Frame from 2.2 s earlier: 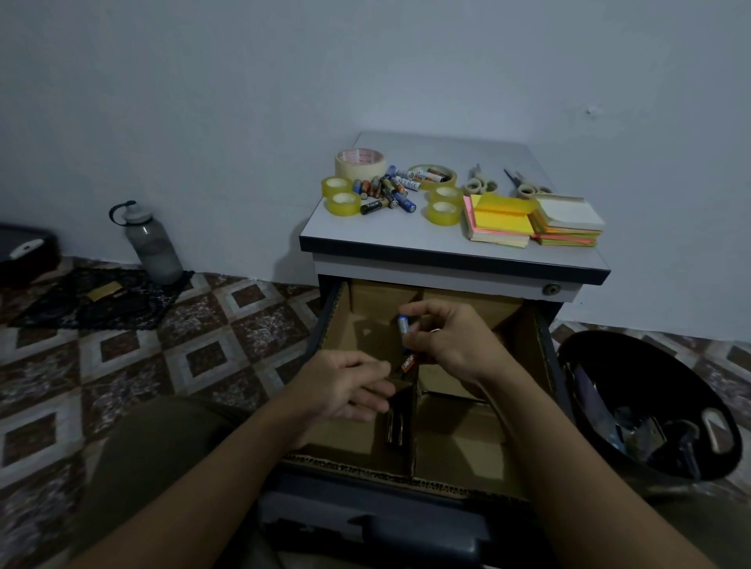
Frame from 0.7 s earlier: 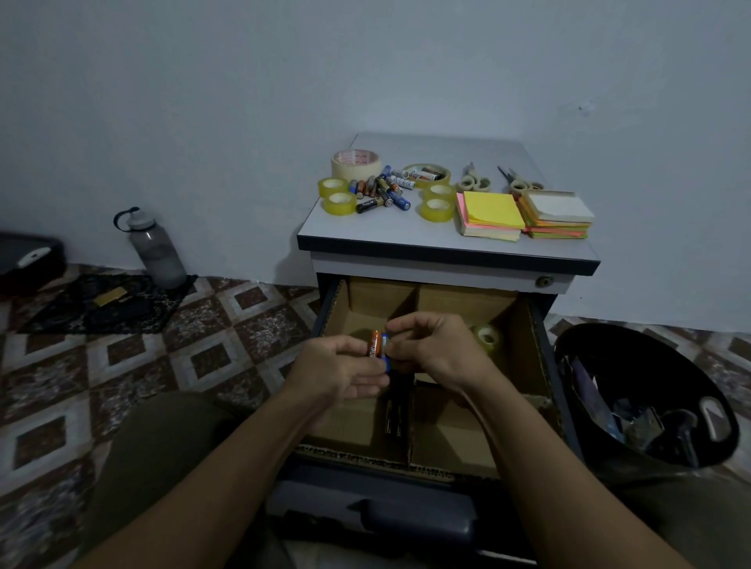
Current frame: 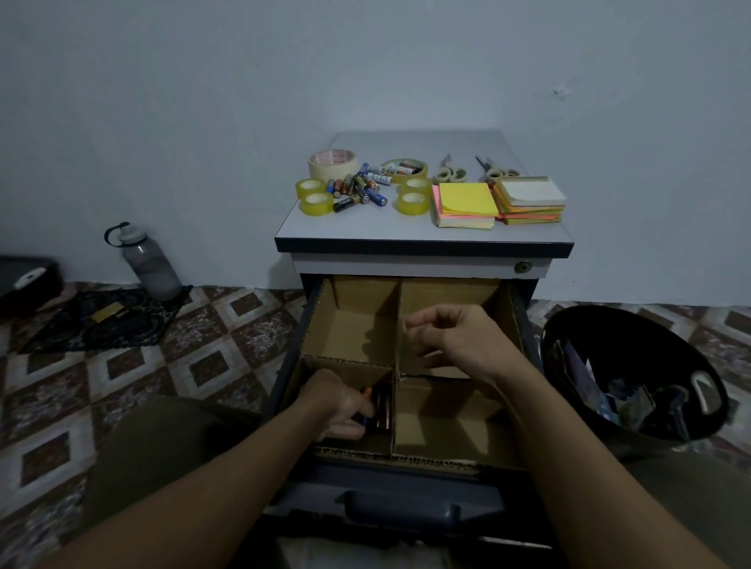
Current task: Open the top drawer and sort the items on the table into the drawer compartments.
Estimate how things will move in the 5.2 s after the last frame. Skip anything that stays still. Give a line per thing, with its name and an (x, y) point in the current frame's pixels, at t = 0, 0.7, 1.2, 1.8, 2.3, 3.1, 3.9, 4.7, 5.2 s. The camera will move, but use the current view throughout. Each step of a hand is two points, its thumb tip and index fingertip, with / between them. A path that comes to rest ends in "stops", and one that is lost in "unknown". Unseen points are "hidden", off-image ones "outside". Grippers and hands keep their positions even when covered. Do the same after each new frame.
black batteries with white lettering: (345, 204) (345, 204) (345, 204) (354, 199) (362, 194) hidden (365, 194) (334, 222) (324, 223)
blue and orange-white batteries: (375, 197) (375, 197) (375, 197) (375, 197) (378, 195) (378, 184) (375, 195) (364, 194) (356, 197)
left hand: (376, 416)/(363, 404) (370, 395)/(358, 402) (337, 270)/(335, 283) (360, 194)/(363, 179) (361, 189)/(371, 186) (374, 187)/(366, 188) (367, 195)/(360, 188) (315, 222)/(318, 230) (315, 220)/(327, 213)
right hand: (415, 332)/(408, 323) (415, 327)/(407, 318) (404, 261)/(396, 251) (374, 186)/(370, 170) (375, 193)/(373, 190) (371, 195)/(363, 188) (373, 196)/(373, 187) (370, 199)/(371, 197) (357, 197)/(341, 194)

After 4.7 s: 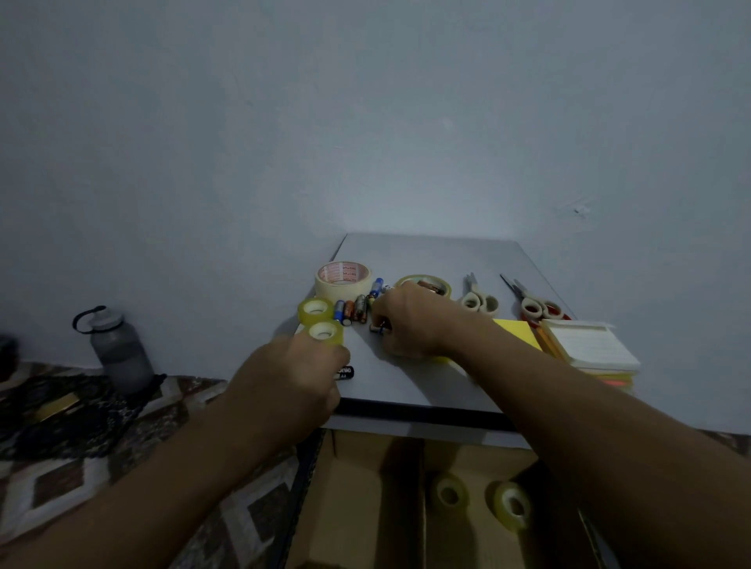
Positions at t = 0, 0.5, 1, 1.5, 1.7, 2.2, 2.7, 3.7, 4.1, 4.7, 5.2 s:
black batteries with white lettering: (344, 373) (331, 372) (317, 373) (317, 532) outside outside outside outside stops
blue and orange-white batteries: (380, 326) (371, 331) (378, 356) (388, 390) (413, 439) (424, 494) (440, 508) (421, 557) outside outside outside
left hand: (319, 375)/(323, 381) (320, 368)/(336, 358) (315, 388)/(319, 365) outside/(312, 556) outside outside outside outside (278, 548)/(300, 500) (288, 549)/(299, 492) (290, 555)/(299, 492)
right hand: (389, 335)/(389, 330) (374, 335)/(353, 325) (386, 344)/(376, 339) (399, 381)/(374, 366) (406, 413)/(386, 390) (415, 464)/(396, 435) (431, 478)/(410, 448) (412, 519)/(397, 494) outside outside outside

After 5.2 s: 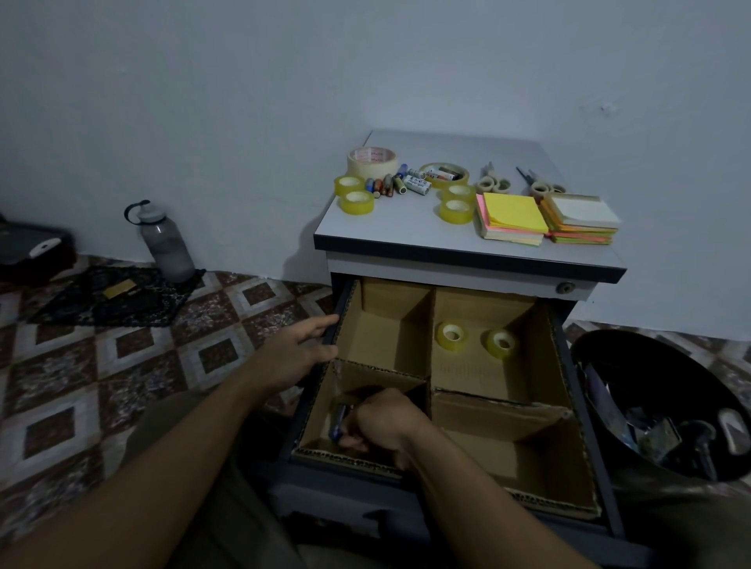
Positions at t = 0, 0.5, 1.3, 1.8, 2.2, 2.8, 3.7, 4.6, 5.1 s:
blue and orange-white batteries: (340, 421) (337, 408) (341, 406) stops
black and copper batteries: (387, 185) (387, 185) (387, 185) (387, 185) (387, 185) (389, 186) (397, 191) (402, 202) (398, 208)
left hand: (337, 346)/(341, 312) (337, 345)/(341, 312) (339, 342)/(343, 313) (334, 240)/(343, 234) (377, 167)/(385, 162) (381, 188)/(387, 180) (396, 188)/(404, 183) (408, 200)/(407, 192) (413, 203)/(410, 201)
right hand: (352, 424)/(343, 431) (350, 420)/(339, 422) (334, 416)/(323, 418) (405, 309)/(394, 305) (456, 168)/(442, 168) (418, 179)/(409, 179) (423, 183)/(418, 184) (419, 189)/(414, 190) (420, 189)/(414, 192)

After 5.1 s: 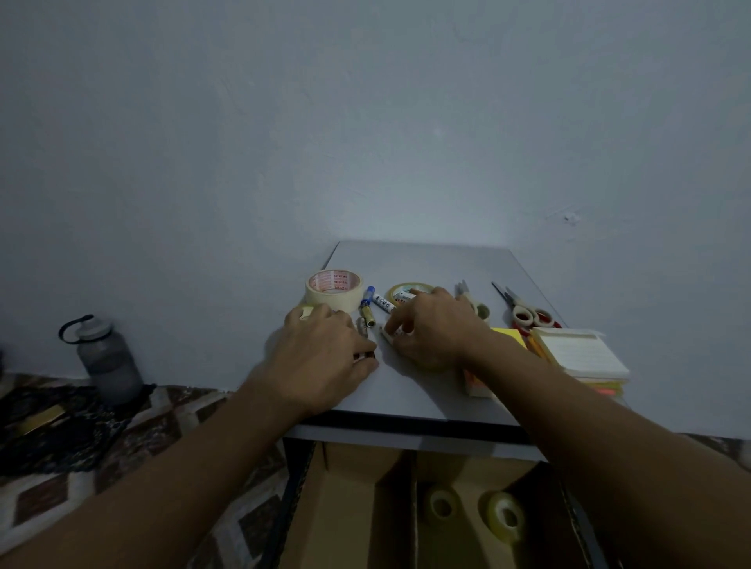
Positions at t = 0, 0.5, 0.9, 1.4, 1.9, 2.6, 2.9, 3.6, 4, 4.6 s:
black and copper batteries: (361, 354) (346, 382) (334, 385) (326, 383) (323, 381) (297, 440) outside outside outside hidden
white batteries: (386, 333) (381, 353) (373, 357) (365, 351) (363, 361) (374, 388) (430, 473) (466, 542) (450, 562) outside
left hand: (379, 351)/(377, 341) (352, 395)/(341, 393) (325, 391)/(318, 397) (314, 394)/(301, 402) (307, 380)/(306, 385) (285, 448)/(280, 455) outside outside outside (262, 566)/(268, 557)
right hand: (387, 329)/(381, 328) (380, 351)/(379, 345) (373, 352)/(383, 350) (371, 347)/(382, 340) (363, 355)/(373, 356) (383, 394)/(391, 387) (429, 480)/(443, 475) (468, 559)/(478, 548) outside/(462, 566) outside

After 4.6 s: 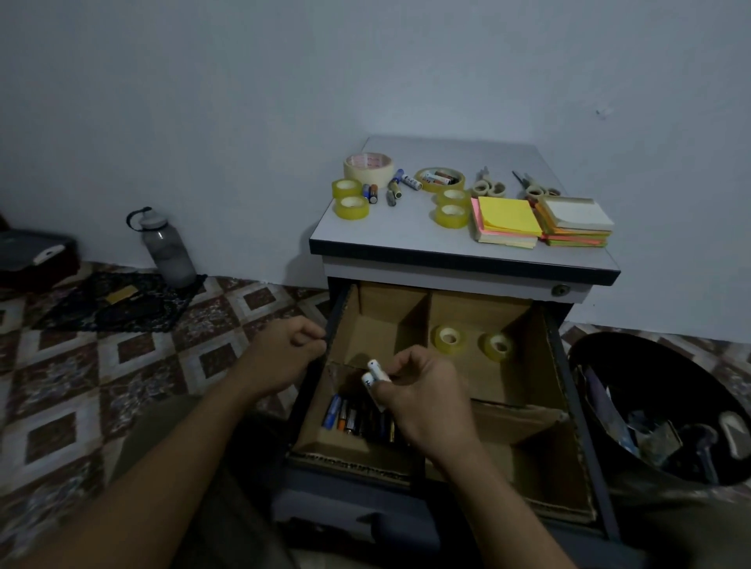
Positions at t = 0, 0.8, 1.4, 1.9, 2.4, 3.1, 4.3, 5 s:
white batteries: (374, 378) (330, 415) (331, 419) (336, 401) (334, 404) (340, 397) stops
blue and orange batteries: (370, 192) (370, 192) (370, 192) (370, 192) (370, 192) (370, 192) (382, 195) (390, 206)
grey and yellow batteries: (393, 194) (393, 194) (393, 194) (393, 194) (393, 194) (393, 194) (402, 193) (414, 189)
left hand: (322, 342)/(326, 338) (325, 345)/(324, 337) (324, 348)/(323, 338) (326, 349)/(324, 338) (325, 346)/(324, 336) (350, 211)/(353, 201) (389, 191)/(388, 192) (390, 200)/(395, 203)
right hand: (370, 375)/(382, 374) (344, 432)/(340, 424) (336, 444)/(339, 441) (330, 420)/(326, 419) (325, 436)/(329, 418) (445, 229)/(432, 229) (394, 197)/(392, 192) (411, 194)/(409, 187)

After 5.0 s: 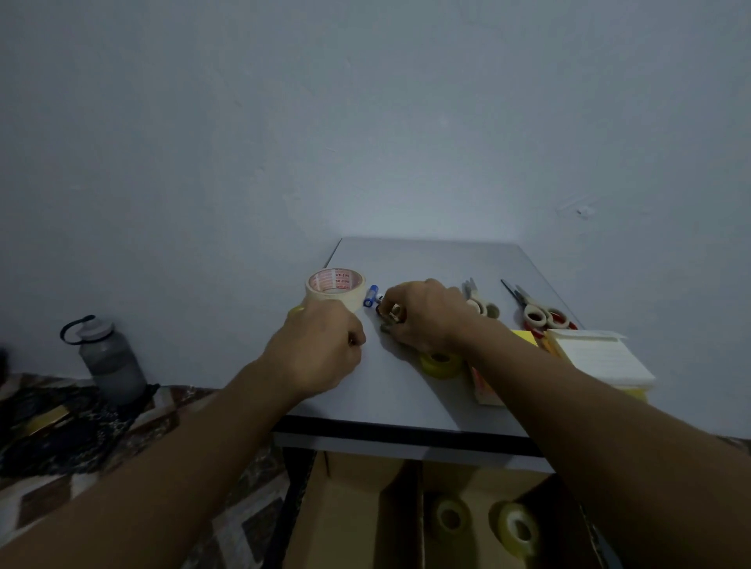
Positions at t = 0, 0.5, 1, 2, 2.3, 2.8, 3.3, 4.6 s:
blue and orange batteries: (360, 351) (368, 369) (337, 390) (327, 405) (308, 506) outside hidden hidden
grey and yellow batteries: (391, 317) (381, 316) (374, 331) (364, 331) (377, 368) (409, 468) (394, 500) outside
left hand: (360, 339)/(368, 339) (367, 376)/(366, 375) (329, 416)/(343, 406) (315, 431)/(329, 406) (308, 513)/(315, 483) outside outside outside/(282, 564)
right hand: (387, 325)/(384, 314) (386, 322)/(389, 318) (380, 331)/(384, 320) (362, 328)/(367, 331) (380, 360)/(383, 358) (412, 470)/(410, 464) (395, 502)/(396, 495) outside

